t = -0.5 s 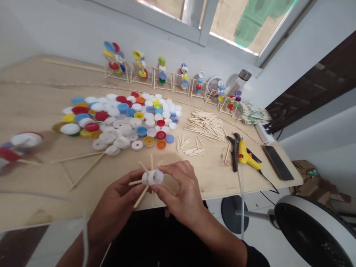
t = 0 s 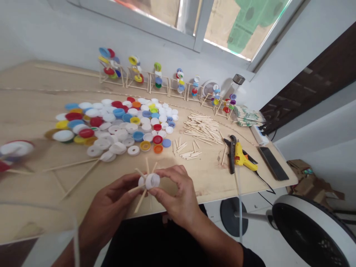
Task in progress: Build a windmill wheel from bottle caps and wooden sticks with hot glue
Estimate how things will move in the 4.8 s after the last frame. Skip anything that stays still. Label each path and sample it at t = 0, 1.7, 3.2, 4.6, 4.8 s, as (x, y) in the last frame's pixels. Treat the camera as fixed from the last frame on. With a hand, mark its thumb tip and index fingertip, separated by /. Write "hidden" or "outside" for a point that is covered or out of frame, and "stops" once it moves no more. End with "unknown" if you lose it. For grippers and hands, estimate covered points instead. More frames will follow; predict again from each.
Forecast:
white cap wheel with stick spokes: (150, 181) (134, 178) (159, 181) (154, 183) (148, 184)
long wooden stick: hidden hidden (149, 184) (140, 188) (153, 186)
left hand: (144, 187)/(141, 179) (140, 182)/(133, 177) (149, 189)/(150, 176) (150, 189)/(150, 179) (144, 189)/(142, 182)
right hand: (149, 190)/(151, 177) (209, 142)/(207, 144) (168, 184)/(168, 187) (162, 185)/(161, 186) (168, 184)/(168, 184)

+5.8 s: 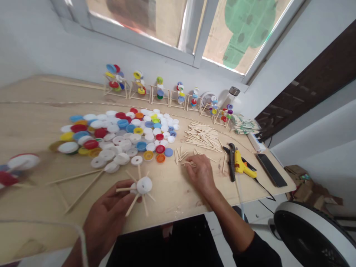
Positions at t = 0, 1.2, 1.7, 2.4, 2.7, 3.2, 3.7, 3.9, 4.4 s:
white cap wheel with stick spokes: (142, 186) (151, 185) (148, 184) (147, 182) (149, 184) (158, 191) (149, 196) (148, 195) (143, 191)
left hand: (138, 191)/(134, 184) (142, 201)/(143, 182) (132, 198)/(130, 193) (136, 197)/(137, 197) (136, 197)/(137, 195) (142, 203)/(140, 196) (151, 205)/(149, 201) (148, 205)/(146, 202) (143, 196)/(142, 194)
right hand: (188, 165)/(185, 164) (152, 191)/(153, 183) (148, 187)/(153, 185) (169, 185)/(167, 182) (167, 184)/(169, 172) (158, 194)/(166, 169) (151, 204)/(158, 174) (149, 205)/(156, 174) (149, 198)/(154, 169)

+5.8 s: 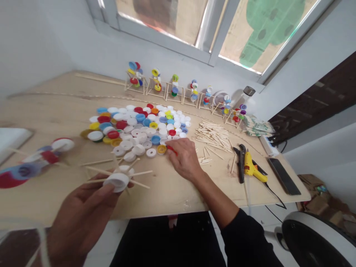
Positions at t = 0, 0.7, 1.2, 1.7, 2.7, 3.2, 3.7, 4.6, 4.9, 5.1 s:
white cap wheel with stick spokes: (118, 179) hidden hidden (115, 190) (139, 176) (138, 177) (136, 174) (134, 169) stops
orange bottle cap: (173, 153) (173, 153) (173, 153) (173, 155) (165, 164) (161, 165) stops
red bottle cap: (170, 148) (170, 148) (170, 148) (170, 148) (167, 155) stops
translucent yellow bottle cap: (161, 149) (161, 149) (161, 149) (161, 149) (161, 149) (164, 147) (167, 168) (171, 168) stops
right hand: (167, 150)/(162, 148) (246, 158)/(240, 160) (244, 162)/(239, 160) (174, 158)/(172, 146) (163, 158)/(165, 153) (163, 151)/(164, 147) (168, 171)/(164, 166) (166, 141)/(167, 140) (171, 138)/(170, 140) (177, 142)/(176, 144)

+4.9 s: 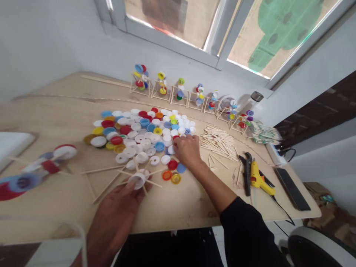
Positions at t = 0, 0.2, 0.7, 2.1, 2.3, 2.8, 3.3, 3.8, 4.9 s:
white cap wheel with stick spokes: (138, 179) (138, 179) (139, 180) (139, 178) (138, 179) (140, 179) (141, 179) (151, 178) (160, 177)
sky blue bottle cap: (159, 147) (159, 147) (159, 147) (159, 147) (158, 147) (171, 152) (183, 157) stops
translucent blue cap with dark logo: (168, 150) (168, 150) hidden (167, 150) (167, 152) (166, 156) (176, 154) stops
left hand: (140, 178)/(140, 179) (140, 178)/(141, 179) (139, 176)/(140, 179) (140, 177)/(139, 179) (141, 177)/(138, 181) (141, 178)/(139, 179) (142, 178)/(141, 179) (157, 177)/(153, 180) (162, 179)/(154, 178)
right hand: (176, 145)/(175, 147) (182, 150)/(181, 152) (163, 148)/(161, 148) (169, 150)/(169, 152) (160, 150)/(162, 154) (170, 154)/(171, 160) (186, 172)/(185, 177) (192, 189)/(190, 194) (192, 189)/(187, 179)

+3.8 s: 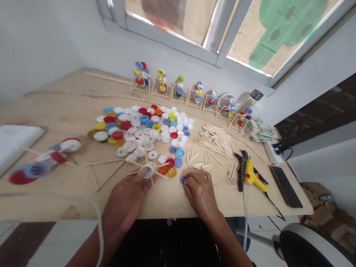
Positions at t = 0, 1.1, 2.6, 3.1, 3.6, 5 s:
white cap wheel with stick spokes: (147, 171) (155, 171) (170, 190) (165, 186) (162, 181) (159, 184)
yellow hot glue gun: (253, 176) (253, 176) (253, 176) (252, 175) (250, 172) (198, 197)
left hand: (152, 170)/(148, 173) (157, 173)/(150, 171) (171, 201)/(165, 188) (169, 191)/(163, 184) (165, 184)/(159, 179) (159, 187)/(154, 179)
right hand: (186, 183)/(184, 187) (186, 183)/(182, 173) (170, 196)/(174, 189) (257, 185)/(254, 176) (255, 181)/(253, 174) (194, 201)/(196, 204)

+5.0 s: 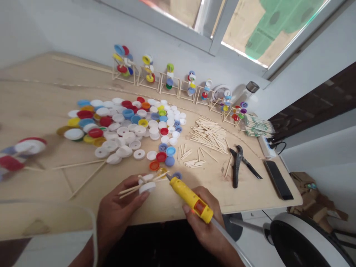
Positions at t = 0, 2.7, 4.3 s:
yellow hot glue gun: (191, 199) (227, 176) (244, 169)
right hand: (186, 204)/(189, 206) (220, 180)/(223, 182) (176, 181)/(177, 174)

